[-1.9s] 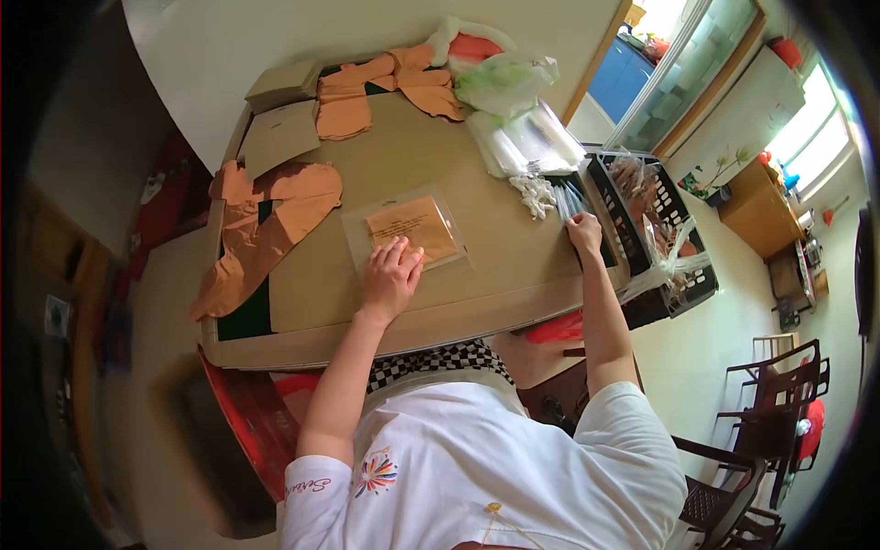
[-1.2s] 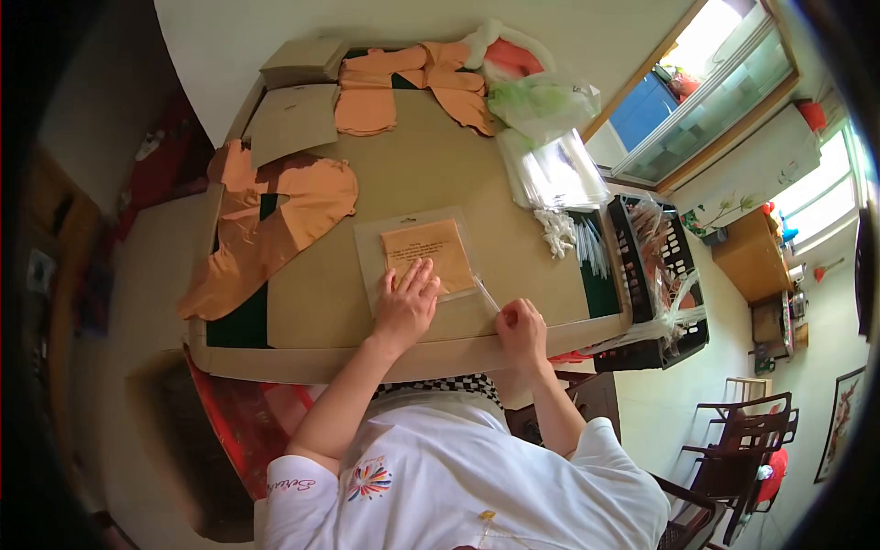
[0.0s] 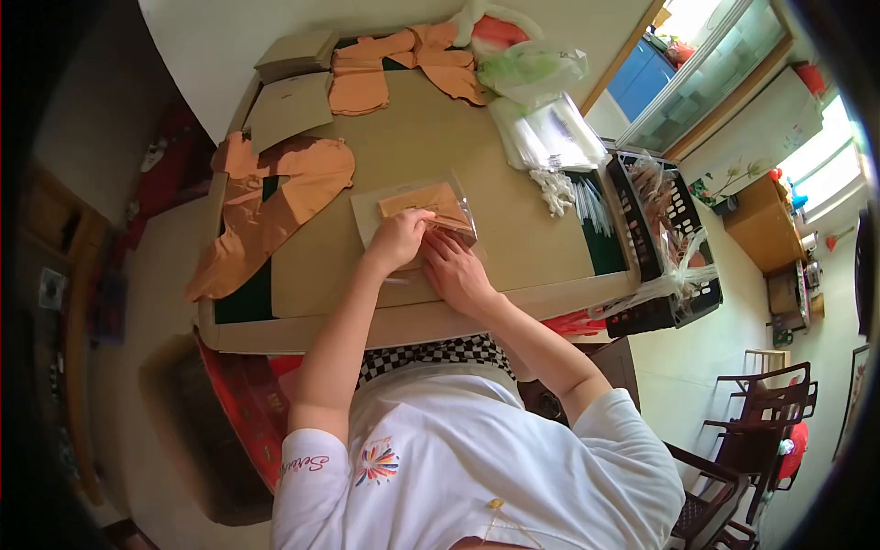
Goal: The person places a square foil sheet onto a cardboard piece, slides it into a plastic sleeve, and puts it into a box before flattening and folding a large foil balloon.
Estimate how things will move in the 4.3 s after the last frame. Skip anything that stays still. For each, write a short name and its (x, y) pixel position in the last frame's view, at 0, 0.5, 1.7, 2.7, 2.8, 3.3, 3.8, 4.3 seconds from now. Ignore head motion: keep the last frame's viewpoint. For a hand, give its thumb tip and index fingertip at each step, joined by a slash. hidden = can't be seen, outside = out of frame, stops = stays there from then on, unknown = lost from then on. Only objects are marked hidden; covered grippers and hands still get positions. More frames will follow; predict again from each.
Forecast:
clear plastic sleeve with folded foil and cardboard: (417, 223) (419, 229) (416, 226) (417, 226) (416, 226) (418, 218) (421, 224) (438, 216)
thin white plastic straw: (433, 224) hidden hidden (430, 216) (430, 216) (431, 209) (434, 214) (451, 207)
thin adhesive backing strip: hidden hidden hidden hidden hidden (458, 242) (479, 246) (384, 199)
left hand: (424, 221)/(431, 215) (436, 259)/(435, 232) (445, 268)/(442, 232) (479, 261)/(475, 254) (480, 262)/(477, 258) (445, 247)/(438, 242) (477, 262)/(472, 259) (349, 207)/(352, 204)
right hand: (427, 266)/(425, 241) (470, 279)/(465, 269) (483, 235)/(485, 242) (482, 240)/(483, 244) (481, 240)/(483, 246) (483, 240)/(484, 245) (482, 241)/(484, 246) (499, 240)/(499, 246)

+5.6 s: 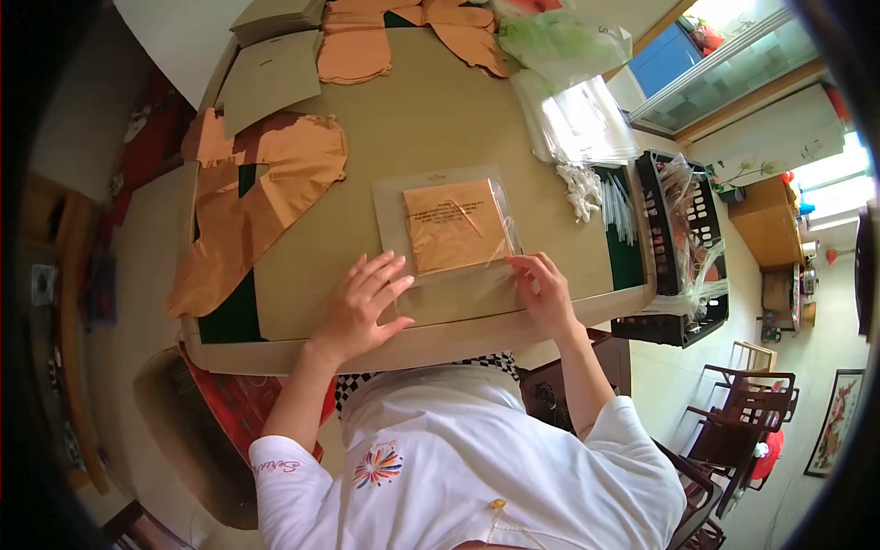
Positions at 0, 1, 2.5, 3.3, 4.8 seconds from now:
clear plastic sleeve with folded foil and cardboard: (450, 227) (441, 229) (441, 218) (435, 227) (196, 450)
left hand: (404, 315)/(406, 281) (388, 301)/(391, 286) (379, 268)/(382, 261) (425, 170)/(416, 161) (177, 466)/(179, 457)
right hand: (522, 276)/(513, 259) (507, 278)/(503, 263) (417, 303)/(402, 276) (500, 277)/(504, 243) (484, 265)/(476, 257)

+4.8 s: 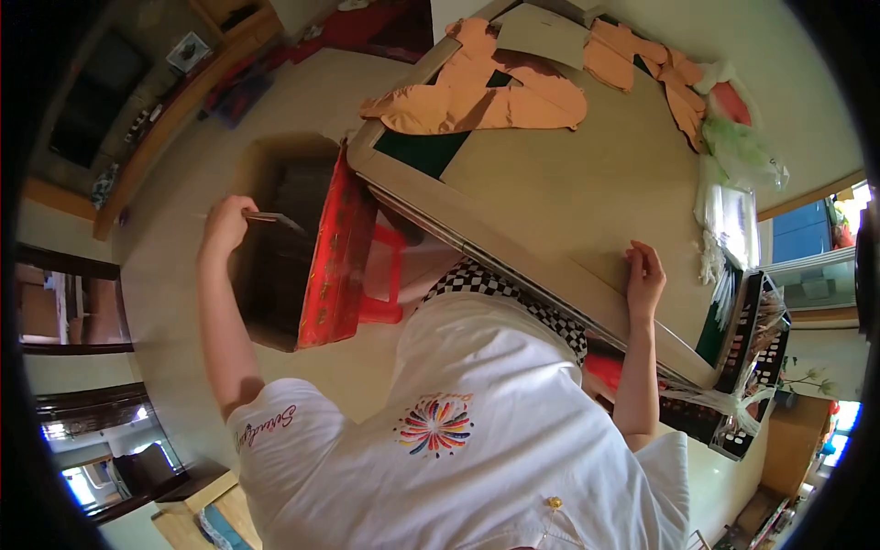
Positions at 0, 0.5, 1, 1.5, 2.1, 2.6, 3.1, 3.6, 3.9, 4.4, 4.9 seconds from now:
clear plastic sleeve with folded foil and cardboard: (272, 220) (278, 234) (299, 208) hidden hidden hidden hidden hidden hidden hidden hidden
rose-gold foil balloon with triangular hole: (474, 104) (474, 104) (474, 104) (474, 104) (481, 117) (487, 120) (493, 107) (487, 95) (363, 75) outside (603, 160)
left hand: (239, 216)/(250, 212) (256, 229)/(269, 228) (298, 242)/(299, 242) (319, 168)/(322, 160) (545, 138)/(549, 119) (542, 132)/(546, 117) (550, 113)/(540, 113) (484, 58)/(478, 62) (291, 42)/(289, 48) outside (589, 217)/(601, 218)
right hand: (637, 250)/(633, 243) (637, 251)/(633, 242) (637, 248)/(634, 240) (619, 199)/(616, 192) (532, 54)/(529, 42) (561, 50)/(558, 39) (599, 122)/(596, 107) (573, 115)/(572, 103) (574, 115)/(572, 101) (578, 113)/(576, 101) (730, 183)/(733, 172)

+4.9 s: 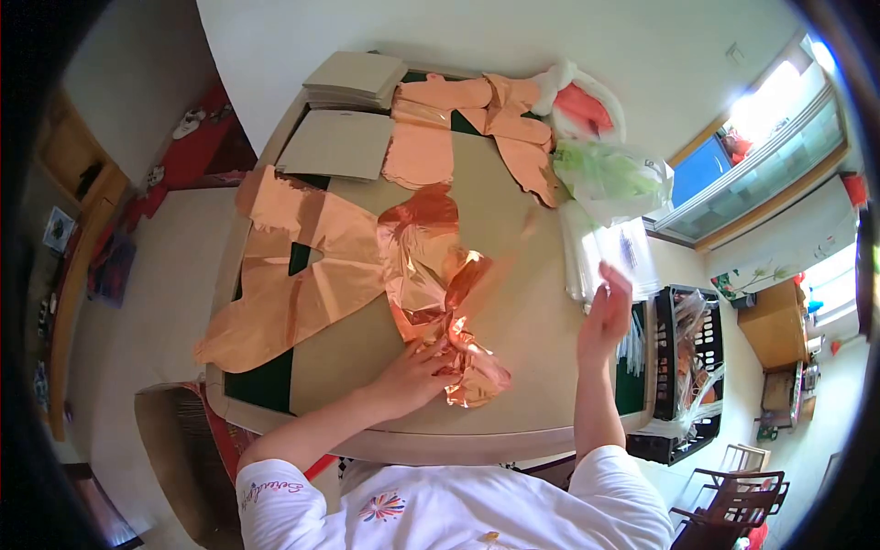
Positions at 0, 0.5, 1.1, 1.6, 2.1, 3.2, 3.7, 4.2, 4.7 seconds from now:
rose-gold foil balloon with triangular hole: (440, 296) (459, 294) (481, 290) stops
left hand: (441, 388)/(455, 378) (433, 397)/(451, 388) (207, 323)/(208, 321) (191, 283)/(189, 281) (192, 294)/(191, 292) (478, 270)/(489, 245) (513, 164)/(504, 137) (501, 136)/(495, 113) (500, 175)/(505, 161)
right hand: (597, 287)/(599, 270) (486, 342)/(480, 312) (494, 337)/(488, 315) (497, 337)/(490, 316) (492, 335)/(486, 317) (521, 163)/(528, 159) (529, 162)/(537, 158) (513, 167)/(525, 161) (522, 157)/(522, 158)

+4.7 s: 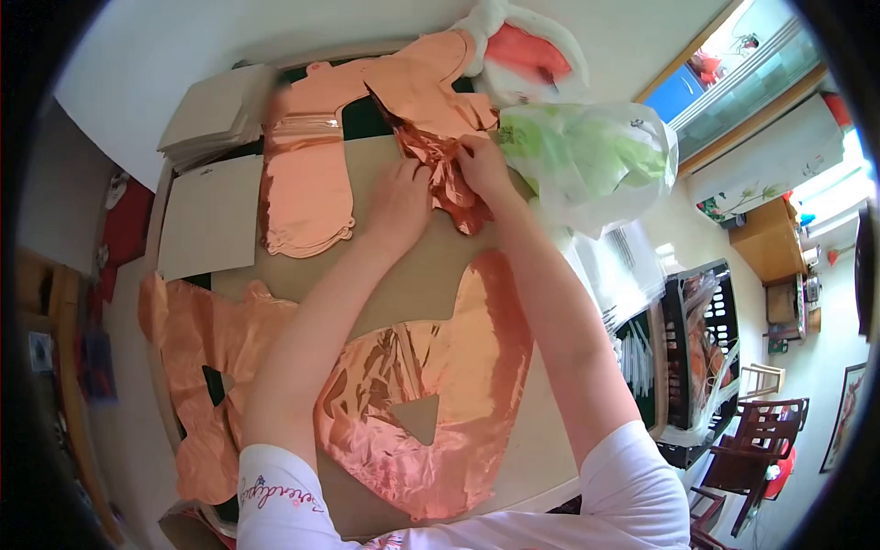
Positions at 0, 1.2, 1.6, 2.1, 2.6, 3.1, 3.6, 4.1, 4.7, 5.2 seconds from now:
wide rose-gold foil balloon: (433, 131) (442, 397) (435, 452) (418, 500) (425, 407) (431, 399) (425, 393) (425, 384) (428, 375) (428, 375)
left hand: (424, 190)/(426, 168) (384, 453)/(377, 424) (381, 465)/(369, 436) (399, 477)/(372, 441) (379, 459)/(367, 431) (408, 479)/(404, 453) (406, 472)/(395, 443) stops
right hand: (453, 148)/(454, 149) (468, 444)/(470, 438) (524, 468)/(523, 459) (488, 514)/(498, 504) (433, 431)/(419, 400) (454, 401)/(438, 379) (458, 397)/(456, 361) (475, 371)/(483, 334) (449, 269)/(452, 240) (429, 349)/(424, 318)

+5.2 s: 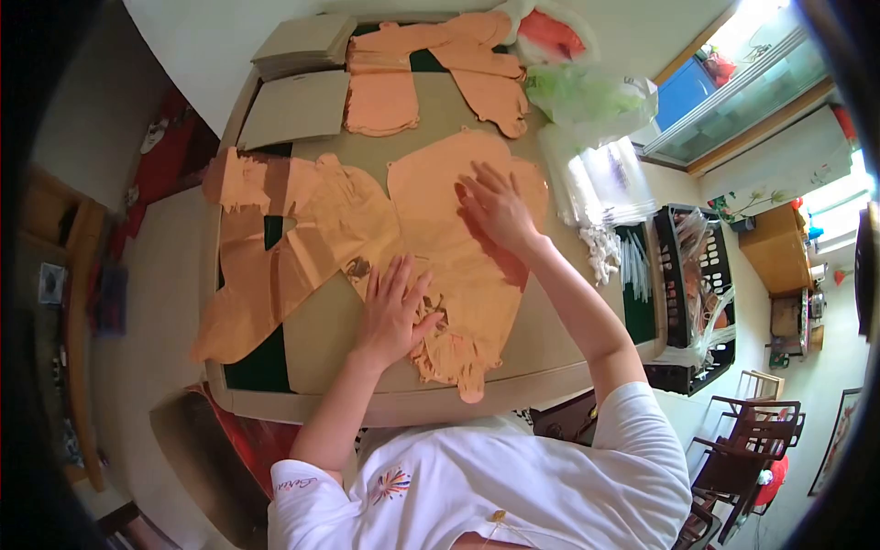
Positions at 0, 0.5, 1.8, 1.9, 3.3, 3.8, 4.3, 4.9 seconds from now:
left hand: (435, 315)/(429, 273) (435, 306)/(433, 263) (346, 125)/(345, 109) (357, 125)/(355, 110) (371, 107)/(371, 94) (382, 127)/(385, 120) (383, 114)/(378, 115) (382, 97)/(381, 91)
right hand: (468, 200)/(467, 177) (460, 207)/(458, 180) (395, 127)/(389, 113) (394, 126)/(389, 112) (392, 97)/(398, 103) (405, 84)/(410, 92) (401, 90)/(407, 96) (397, 92)/(407, 94)

